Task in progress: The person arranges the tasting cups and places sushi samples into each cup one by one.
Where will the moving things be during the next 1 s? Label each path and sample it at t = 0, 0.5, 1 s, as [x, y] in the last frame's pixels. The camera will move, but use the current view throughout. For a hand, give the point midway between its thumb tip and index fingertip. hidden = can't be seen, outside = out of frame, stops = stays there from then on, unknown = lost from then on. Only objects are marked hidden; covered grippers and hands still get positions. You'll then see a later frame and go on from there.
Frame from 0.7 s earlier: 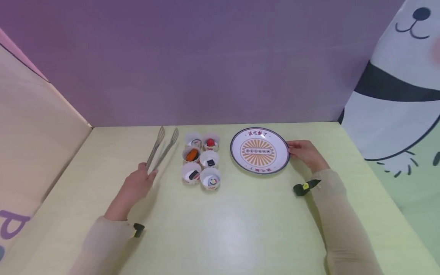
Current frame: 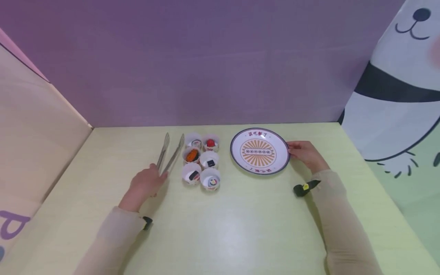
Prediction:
left hand: [163, 174] [169, 183] unknown

